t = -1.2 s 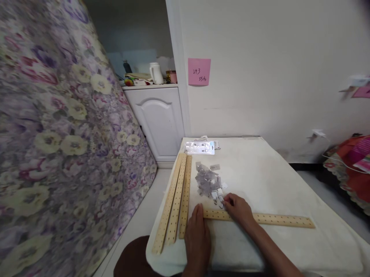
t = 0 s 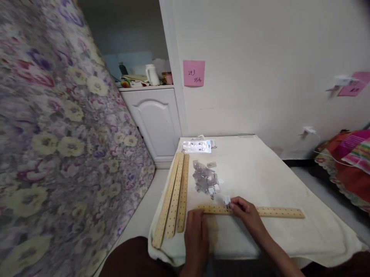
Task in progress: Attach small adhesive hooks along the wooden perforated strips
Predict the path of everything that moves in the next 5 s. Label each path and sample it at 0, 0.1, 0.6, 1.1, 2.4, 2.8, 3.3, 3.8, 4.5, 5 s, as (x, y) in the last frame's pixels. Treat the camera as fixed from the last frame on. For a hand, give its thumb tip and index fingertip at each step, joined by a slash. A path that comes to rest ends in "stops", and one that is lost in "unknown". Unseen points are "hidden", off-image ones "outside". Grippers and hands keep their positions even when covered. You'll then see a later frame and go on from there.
small white adhesive hook: (227, 201) (220, 206) (211, 224) (202, 206) (202, 206) (202, 206) (203, 206) (202, 207) (198, 202) (198, 202)
left hand: (204, 218)/(206, 211) (212, 220)/(214, 216) (212, 225)/(212, 233) (200, 224)/(201, 218) (197, 227)/(202, 211) (198, 226)/(202, 211) (198, 225)/(203, 212) (197, 226)/(200, 211) (197, 224)/(199, 216) (197, 224)/(200, 218)
right hand: (230, 204)/(230, 207) (224, 210)/(223, 214) (215, 221)/(214, 219) (206, 203)/(205, 204) (206, 203)/(205, 205) (205, 209)/(205, 206) (206, 209)/(205, 205) (207, 208)/(204, 203) (253, 217)/(249, 207) (252, 217)/(247, 211)

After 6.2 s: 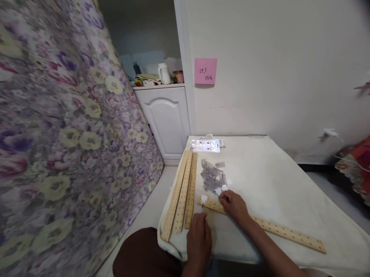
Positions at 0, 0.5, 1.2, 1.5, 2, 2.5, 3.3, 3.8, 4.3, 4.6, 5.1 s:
small white adhesive hook: (219, 192) (225, 208) (240, 203) (237, 208) (241, 202) (247, 200) (240, 200) (238, 207) (234, 209) (234, 213) (233, 227)
small white adhesive hook: hidden (225, 194) (235, 193) (233, 196) (236, 191) (240, 190) (243, 197) (245, 189) (246, 196) stops
left hand: (204, 224)/(208, 217) (221, 219)/(223, 214) (229, 216)/(230, 208) (235, 198)/(237, 205) (239, 194)/(238, 199) (245, 193)/(242, 199) (242, 193)/(241, 193) (237, 193)/(232, 190) (228, 193)/(231, 191) (230, 198)/(231, 193) (235, 216)/(232, 208)
right hand: (223, 199)/(222, 201) (229, 202)/(228, 203) (242, 197)/(239, 199) (240, 204)/(237, 207) (247, 200)/(244, 199) (252, 200)/(247, 196) (246, 198)/(245, 195) (252, 193)/(248, 186) (238, 210)/(234, 203) (238, 217)/(232, 204) (235, 224)/(232, 215)

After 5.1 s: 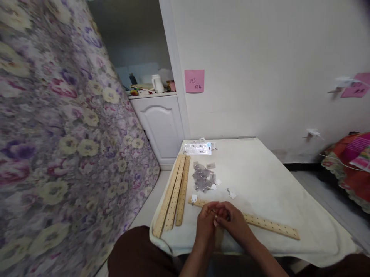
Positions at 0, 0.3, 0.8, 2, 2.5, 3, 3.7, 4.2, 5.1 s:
small white adhesive hook: (216, 221) (211, 215) (213, 208) (207, 201) stops
left hand: (218, 210)/(216, 204) (209, 206)/(207, 199) (210, 213)/(209, 208) (201, 219)/(204, 210) (205, 215)/(207, 207) (207, 212)/(208, 204) (207, 211)/(208, 203) (207, 211)/(208, 205) (207, 212)/(209, 207)
right hand: (219, 218)/(216, 210) (212, 217)/(216, 217) (215, 208)/(215, 208) (211, 199)/(208, 200) (211, 200)/(211, 202) (212, 200)/(211, 202) (211, 202)/(211, 203) (210, 203)/(210, 201) (210, 205)/(211, 202)

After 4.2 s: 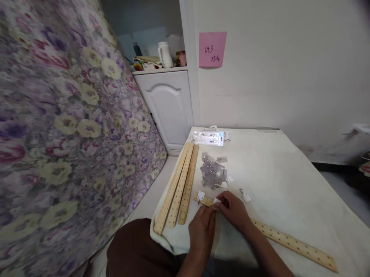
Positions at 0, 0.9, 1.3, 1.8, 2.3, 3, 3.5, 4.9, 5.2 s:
small white adhesive hook: (246, 197) (246, 197) (246, 197) (246, 197) (246, 197) (246, 195) (244, 197) (235, 210) (235, 210)
left hand: (214, 214)/(216, 206) (214, 214)/(216, 208) (213, 215)/(216, 207) (211, 215)/(213, 209) (214, 216)/(214, 207) (213, 220)/(214, 226) (217, 222)/(217, 227) (231, 232)/(233, 222) (230, 232)/(233, 218)
right hand: (219, 204)/(219, 201) (218, 206)/(219, 202) (219, 205)/(219, 202) (225, 201)/(223, 198) (225, 208)/(222, 200) (249, 199)/(250, 194) (251, 201)/(251, 201) (240, 208)/(233, 205) (239, 208)/(232, 204)

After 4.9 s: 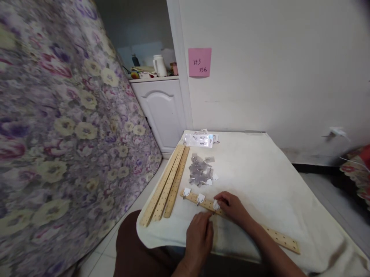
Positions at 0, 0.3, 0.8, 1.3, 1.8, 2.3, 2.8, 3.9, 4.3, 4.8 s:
left hand: (210, 224)/(213, 215) (210, 224)/(213, 211) (213, 218)/(214, 211) (212, 216)/(215, 211) (212, 217)/(215, 211) (211, 217)/(215, 211) (210, 217)/(213, 211) (209, 219)/(212, 221) (208, 218)/(208, 215) (208, 216)/(211, 213)
right hand: (220, 202)/(215, 200) (220, 202)/(214, 200) (220, 203)/(214, 201) (218, 205)/(215, 201) (218, 206)/(215, 201) (218, 206)/(214, 201) (221, 203)/(217, 198) (226, 214)/(224, 210) (222, 217)/(219, 205) (218, 212)/(211, 200)

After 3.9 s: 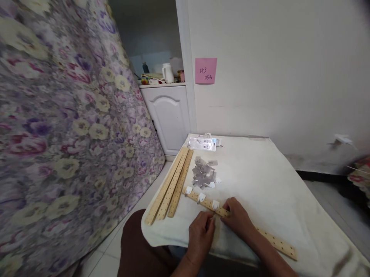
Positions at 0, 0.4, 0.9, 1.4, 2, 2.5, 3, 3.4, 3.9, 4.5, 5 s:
left hand: (212, 220)/(214, 221) (211, 219)/(210, 215) (211, 217)/(214, 214) (210, 217)/(213, 213) (210, 216)/(214, 215) (210, 216)/(214, 217) (209, 216)/(213, 217) (210, 216)/(213, 217) (210, 216)/(214, 215) (209, 217)/(213, 216) (207, 215)/(210, 212)
right hand: (228, 216)/(227, 212) (225, 218)/(222, 207) (221, 214)/(214, 202) (221, 211)/(215, 201) (217, 208)/(213, 201) (217, 208)/(214, 202) (217, 205)/(214, 202) (216, 206)/(214, 202) (216, 205)/(214, 202) (220, 201)/(216, 198) (214, 185)/(215, 187)

